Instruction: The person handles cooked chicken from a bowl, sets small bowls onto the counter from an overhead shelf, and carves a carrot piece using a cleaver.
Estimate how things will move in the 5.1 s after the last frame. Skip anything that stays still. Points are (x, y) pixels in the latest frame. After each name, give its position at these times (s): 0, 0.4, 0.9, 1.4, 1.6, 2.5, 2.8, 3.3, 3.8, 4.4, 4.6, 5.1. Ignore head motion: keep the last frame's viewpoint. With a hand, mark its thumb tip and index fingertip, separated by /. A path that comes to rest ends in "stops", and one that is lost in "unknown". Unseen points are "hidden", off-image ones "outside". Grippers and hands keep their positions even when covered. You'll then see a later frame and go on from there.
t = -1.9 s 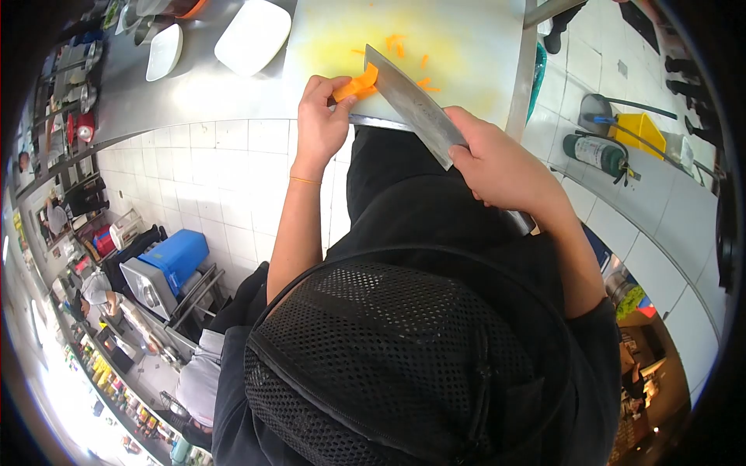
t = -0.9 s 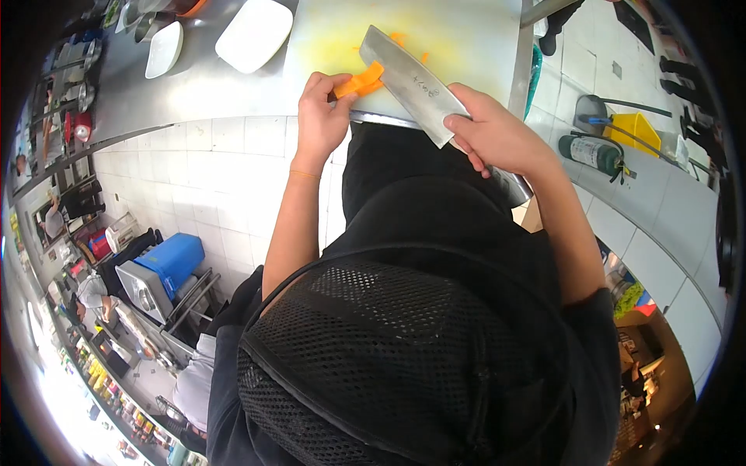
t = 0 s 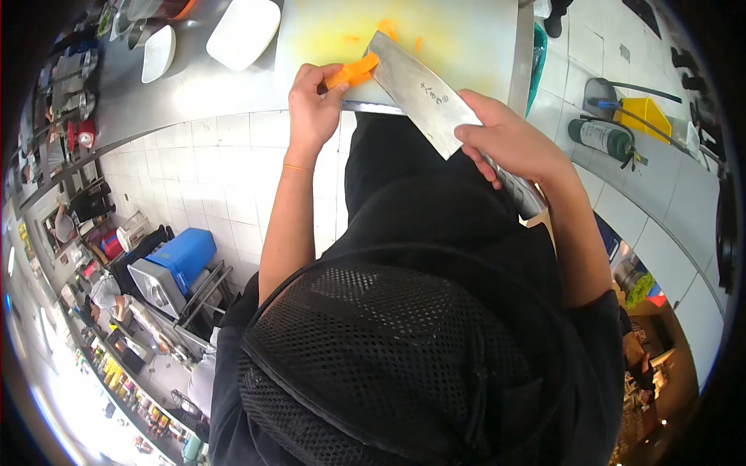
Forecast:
steel cleaver: (446, 114) (429, 106) (441, 114) (432, 116) (428, 115) (437, 105) (437, 108) (439, 113) (444, 113) (425, 101) (428, 105) (433, 101)
right hand: (459, 127)/(446, 114) (440, 123)/(428, 111) (456, 127)/(440, 112) (452, 133)/(441, 114) (449, 133)/(443, 115) (453, 119)/(438, 104) (451, 122)/(437, 108) (453, 126)/(437, 108) (460, 131)/(443, 109) (433, 114)/(425, 101) (438, 120)/(429, 103) (443, 119)/(433, 106)

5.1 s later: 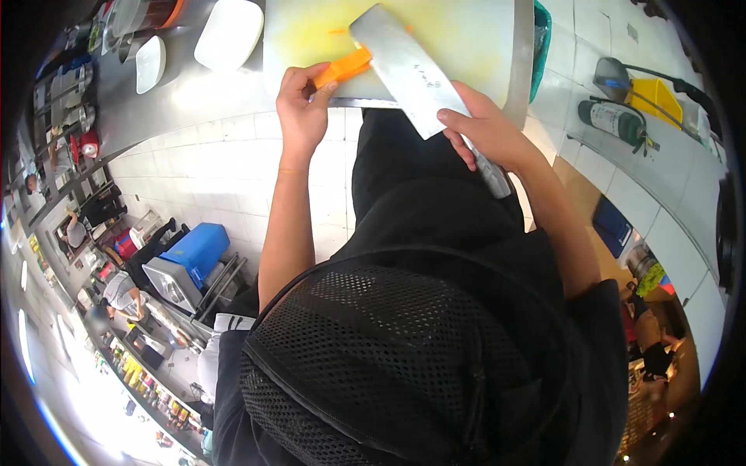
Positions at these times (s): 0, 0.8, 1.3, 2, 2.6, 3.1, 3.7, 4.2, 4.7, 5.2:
steel cleaver: (428, 93) (454, 59) (439, 56) (465, 63) (413, 83) (400, 77) (396, 78) (400, 82) (364, 61) (387, 52)
carved carrot piece: (343, 69) (309, 51) (282, 67) (289, 59) (304, 67) (303, 74) (303, 74) (303, 75) (305, 73) (300, 65)
left hand: (334, 80)/(327, 64) (293, 56)/(293, 52) (382, 74)/(348, 25) (283, 61)/(273, 54) (310, 76)/(297, 60) (309, 80)/(300, 62) (310, 78)/(301, 62) (310, 78)/(301, 63) (312, 77)/(303, 63) (303, 66)/(297, 57)
right hand: (438, 113)/(428, 99) (471, 88)/(464, 70) (464, 86)/(451, 67) (483, 102)/(474, 77) (439, 96)/(423, 81) (421, 91)/(405, 72) (419, 95)/(402, 77) (423, 99)/(407, 86) (380, 77)/(376, 73) (400, 66)/(396, 62)

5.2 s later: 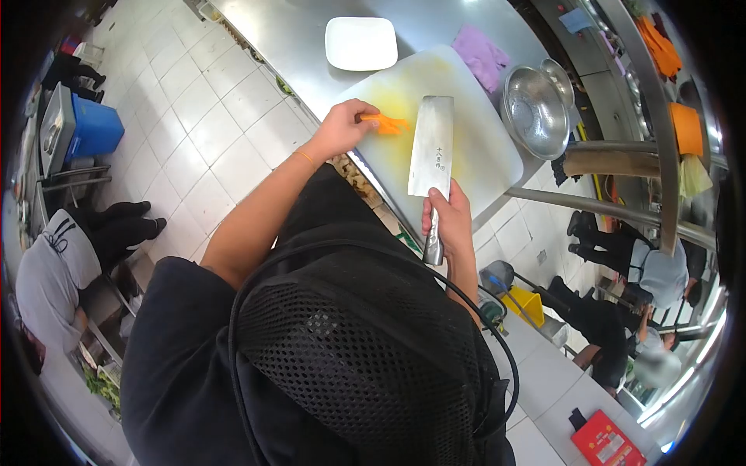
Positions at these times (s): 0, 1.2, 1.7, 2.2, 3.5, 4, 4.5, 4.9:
steel cleaver: (431, 172) (428, 190) (427, 186) (424, 188) (420, 192) (424, 193) (469, 173) (472, 123)
carved carrot piece: (382, 122) (381, 120) (381, 120) hidden (380, 126) (379, 123) (410, 104) (488, 126)
right hand: (430, 185)/(427, 180) (438, 205)/(431, 195) (440, 201)/(432, 189) (436, 203)/(425, 189) (423, 205)/(417, 194) (426, 206)/(419, 197) (460, 204)/(473, 184) (489, 154)/(501, 143)

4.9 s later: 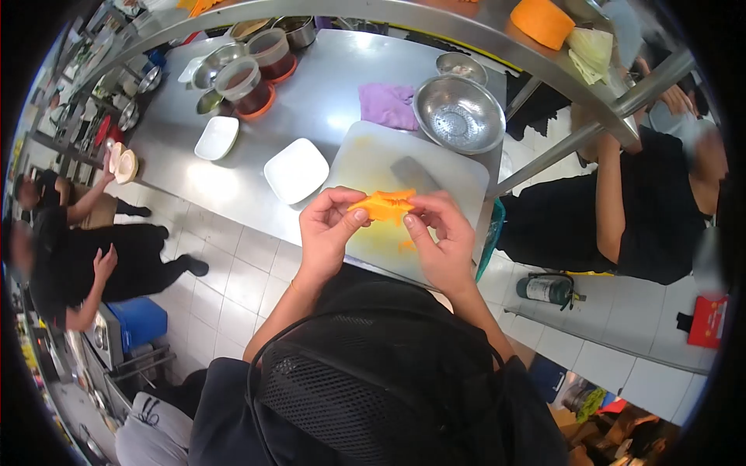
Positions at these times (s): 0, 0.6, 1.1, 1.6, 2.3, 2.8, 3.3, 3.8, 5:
steel cleaver: (424, 182) (424, 182) (424, 182) (424, 182) (424, 182) (435, 203) (434, 204) (435, 203) (399, 257)
carved carrot piece: (382, 206) (365, 182) (353, 180) (346, 182) (358, 189) (362, 185) (361, 184) (355, 224) (362, 227)
small carrot offcut: hidden (382, 195) (396, 189) (409, 184) hidden hidden hidden hidden hidden
left hand: (363, 207)/(361, 194) (347, 189)/(342, 174) (340, 191)/(334, 170) (332, 185)/(331, 168) (345, 197)/(345, 175) (353, 190)/(347, 162) (361, 183)/(354, 163) (358, 229)/(356, 213) (349, 231)/(370, 217)
right hand: (410, 215)/(411, 201) (380, 200)/(386, 190) (363, 192)/(375, 173) (404, 191)/(417, 176) (489, 240)/(495, 233) (448, 226)/(453, 214) (446, 228)/(453, 215) (445, 233)/(452, 214) (408, 266)/(401, 260)

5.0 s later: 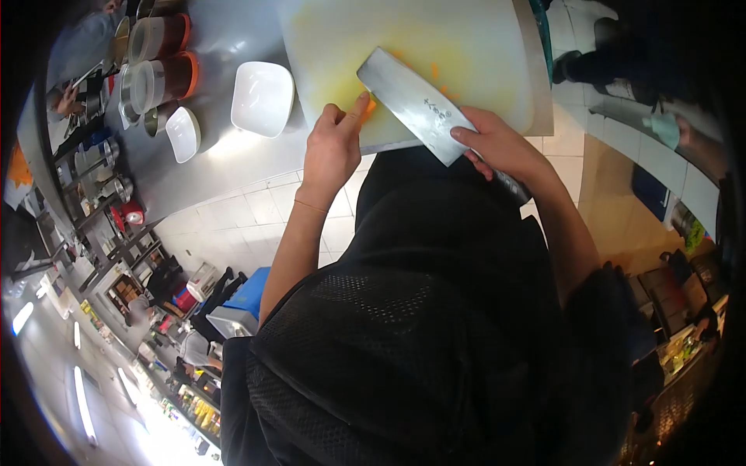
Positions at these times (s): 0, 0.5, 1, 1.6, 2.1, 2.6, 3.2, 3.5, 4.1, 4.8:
steel cleaver: (435, 121) (440, 121) (439, 123) (431, 118) (448, 133) (435, 124) (434, 122) (422, 121) (411, 124) (372, 117)
right hand: (455, 128)/(443, 121) (451, 130)/(438, 118) (449, 129)/(437, 114) (442, 125)/(433, 117) (463, 146)/(449, 127) (448, 133)/(432, 112) (444, 132)/(431, 106) (431, 128)/(423, 115) (428, 128)/(428, 119) (404, 117)/(412, 113)

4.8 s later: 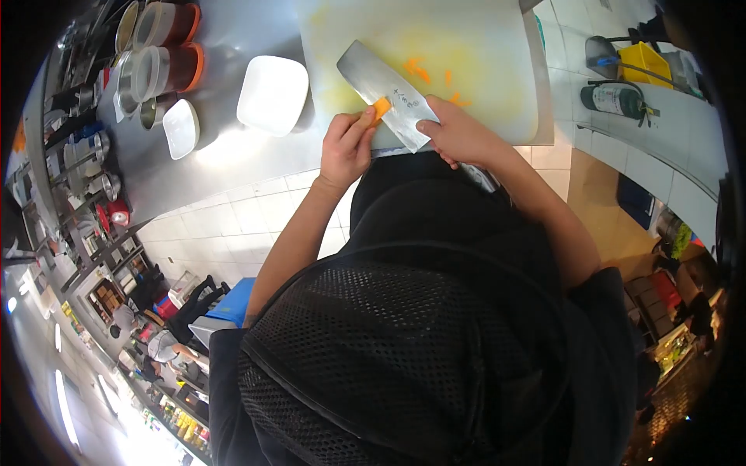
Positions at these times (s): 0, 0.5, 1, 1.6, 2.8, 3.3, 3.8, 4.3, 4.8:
steel cleaver: (404, 111) (407, 117) (416, 134) (428, 135) (431, 142) (431, 150) (438, 145) stops
right hand: (419, 120)/(424, 117) (425, 130)/(433, 129) (437, 157)/(448, 143) (447, 150)/(449, 146) (447, 164)/(448, 155) (448, 176)/(459, 161) (450, 167)/(449, 154) (449, 165)/(447, 150) (454, 167)/(460, 159)

